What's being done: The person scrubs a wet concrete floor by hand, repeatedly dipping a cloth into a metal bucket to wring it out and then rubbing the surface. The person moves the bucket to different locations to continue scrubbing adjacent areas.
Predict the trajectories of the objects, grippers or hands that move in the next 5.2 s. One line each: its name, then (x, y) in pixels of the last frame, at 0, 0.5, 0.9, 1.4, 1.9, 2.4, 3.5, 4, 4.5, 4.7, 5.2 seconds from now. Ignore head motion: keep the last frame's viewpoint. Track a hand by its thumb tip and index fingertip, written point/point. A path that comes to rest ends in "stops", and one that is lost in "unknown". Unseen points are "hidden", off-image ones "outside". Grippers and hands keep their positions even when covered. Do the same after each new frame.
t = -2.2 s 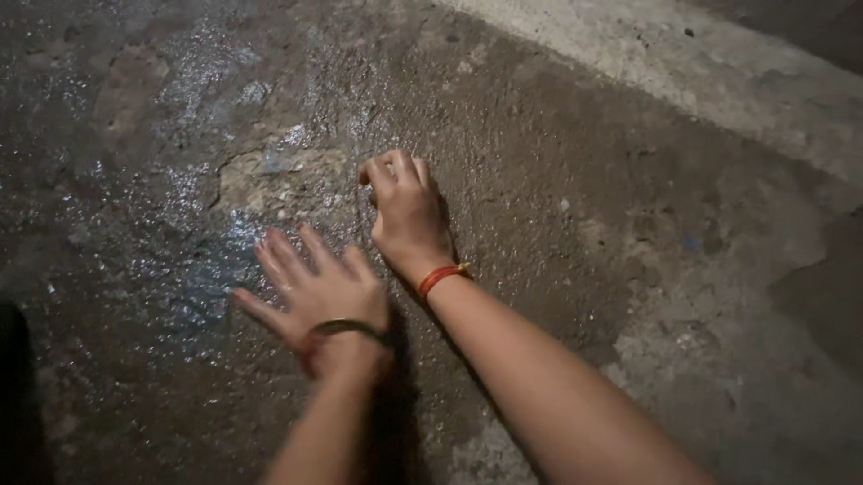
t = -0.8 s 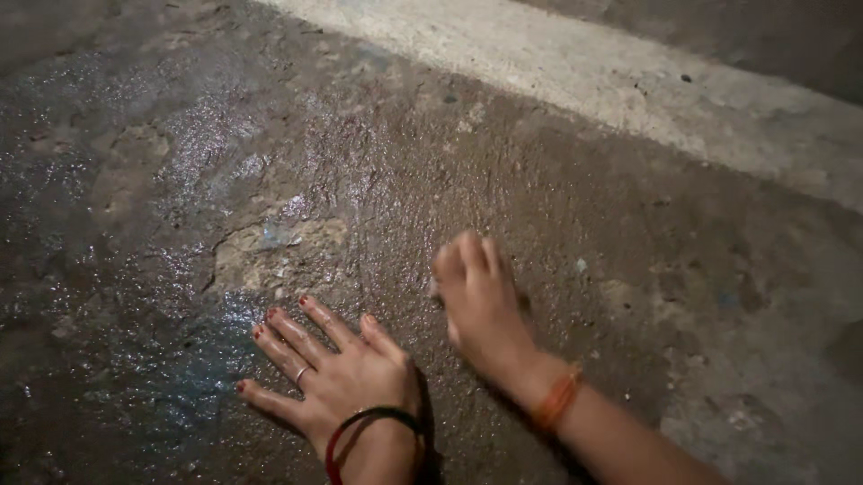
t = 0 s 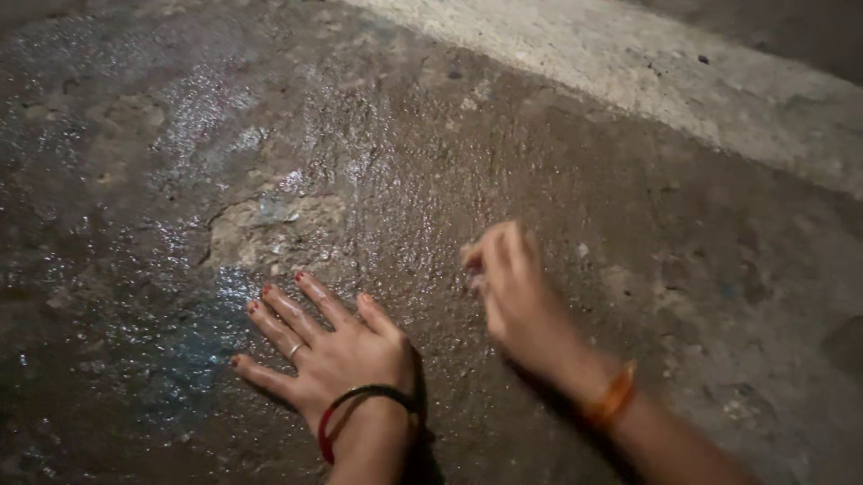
small scrubbing cloth: (475, 280) (458, 213) (454, 225) (458, 233) (561, 229) (609, 265) hidden (254, 386) hidden hidden hidden
left hand: (360, 303)/(296, 274) (358, 305)/(294, 277) (351, 308)/(289, 280) (376, 308)/(332, 275) (541, 276)/(493, 233) (540, 278)/(494, 234) (241, 463)/(167, 430) outside outside/(75, 479) outside/(74, 478) outside/(72, 476)
right hand: (487, 281)/(474, 260) (463, 220)/(461, 204) (459, 235)/(453, 220) (469, 247)/(458, 223) (575, 230)/(554, 213) (612, 281)/(609, 253) (334, 476)/(312, 426) (275, 402)/(245, 377) (160, 410)/(124, 390) (167, 343)/(138, 314) (156, 412)/(119, 387)

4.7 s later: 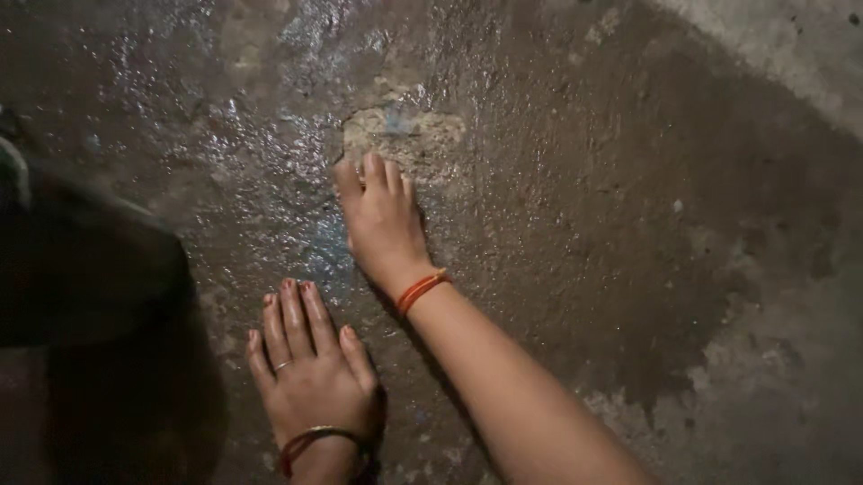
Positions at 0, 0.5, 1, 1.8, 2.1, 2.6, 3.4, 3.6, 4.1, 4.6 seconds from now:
small scrubbing cloth: hidden hidden hidden (337, 317) (322, 245) (364, 237) (429, 223) (445, 220) hidden hidden
right hand: (358, 206)/(347, 176) (345, 258)/(324, 232) (324, 287)/(317, 261) (340, 330)/(334, 292) (335, 251)/(317, 220) (344, 330)/(326, 291) (400, 295)/(379, 252) (448, 263)/(421, 214) (380, 312)/(358, 265) (356, 353)/(351, 318)

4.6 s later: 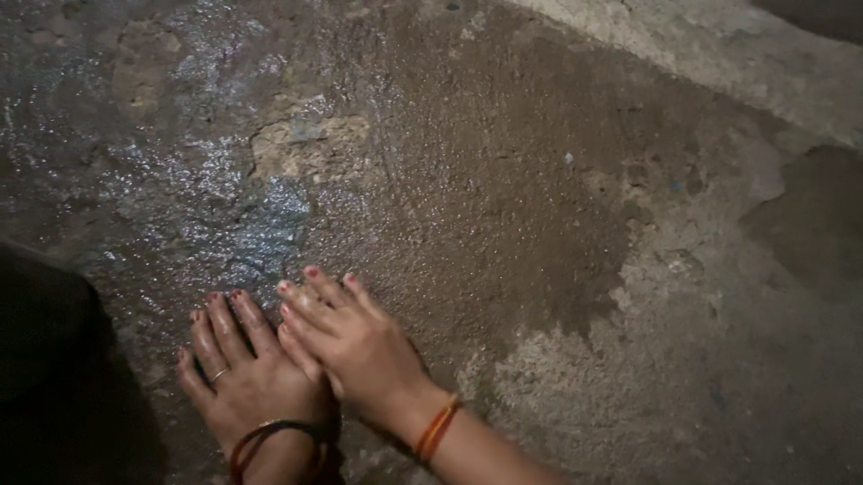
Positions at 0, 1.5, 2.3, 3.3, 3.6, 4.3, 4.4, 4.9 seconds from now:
small scrubbing cloth: hidden (343, 238) (305, 314) hidden hidden (384, 290) (378, 295) (342, 319)
right hand: (294, 340)/(282, 307) (261, 287)/(231, 248) (298, 315)/(266, 289) (394, 235)/(360, 211) (371, 284)/(337, 260) (380, 284)/(354, 255) (357, 329)/(321, 295) (355, 320)/(330, 259)

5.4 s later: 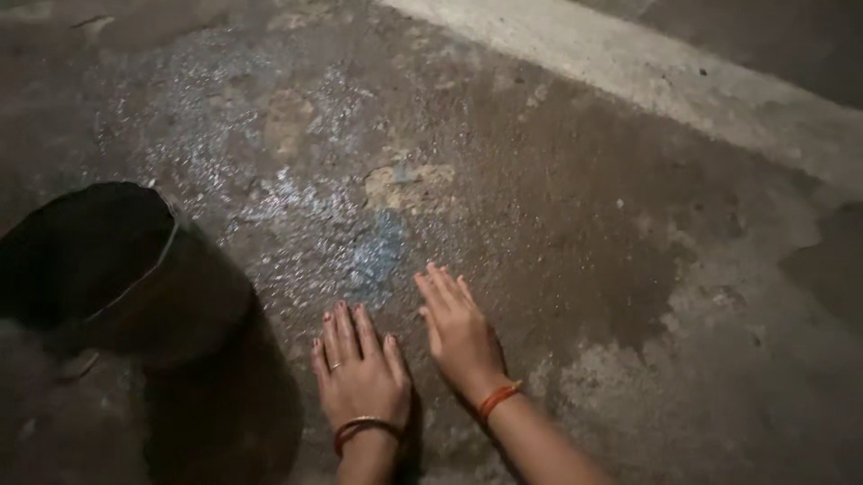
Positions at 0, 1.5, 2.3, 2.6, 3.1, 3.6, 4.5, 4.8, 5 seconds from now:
left hand: (387, 342)/(354, 308) outside outside outside outside outside outside outside outside
right hand: (426, 309)/(420, 273) outside outside outside outside outside outside outside outside

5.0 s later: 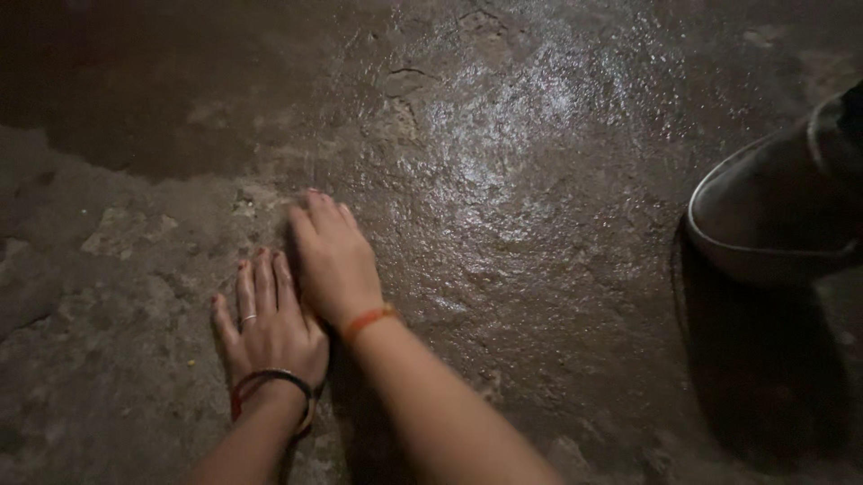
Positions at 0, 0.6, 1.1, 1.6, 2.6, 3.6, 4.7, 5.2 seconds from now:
left hand: (305, 302)/(277, 253) (170, 343)/(101, 329) (171, 360)/(97, 334) (166, 358)/(93, 335) (172, 348)/(98, 326) (174, 352)/(104, 325) (195, 344)/(123, 321) (190, 346)/(125, 318)
right hand: (297, 247)/(296, 207) (319, 256)/(311, 203) (183, 198)/(159, 161) (214, 235)/(206, 216) (185, 342)/(162, 294) (175, 286)/(168, 265) (153, 237)/(158, 228) (178, 294)/(167, 264)

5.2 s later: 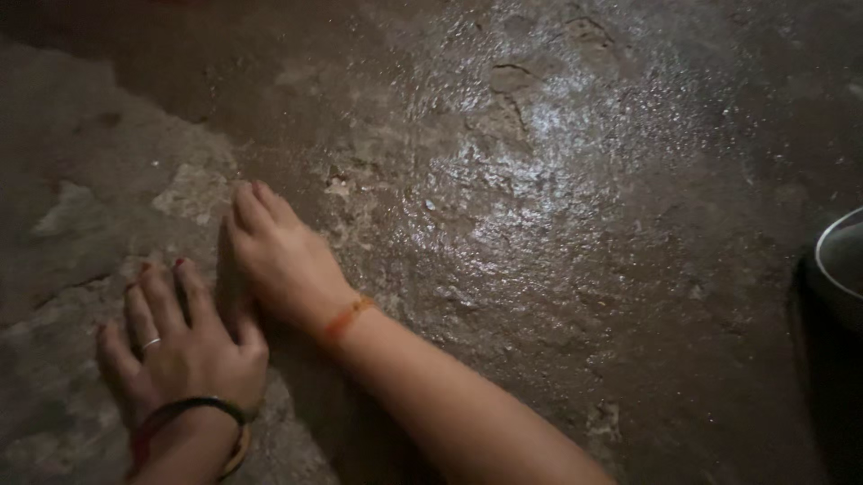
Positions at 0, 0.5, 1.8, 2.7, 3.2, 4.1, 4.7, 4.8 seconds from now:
small scrubbing cloth: hidden hidden hidden hidden hidden (260, 316) (274, 334) (284, 343)
left hand: (240, 306)/(177, 264) (242, 308)/(177, 260) (236, 308)/(183, 260) (235, 300)/(185, 254) (272, 323)/(246, 267) (252, 327)/(207, 286) stops
right hand: (245, 249)/(239, 215) (206, 163)/(212, 149) (261, 288)/(259, 270) (224, 230)/(215, 202) (272, 307)/(245, 266) (273, 348)/(260, 314) (284, 370)/(267, 335) (302, 384)/(275, 344)

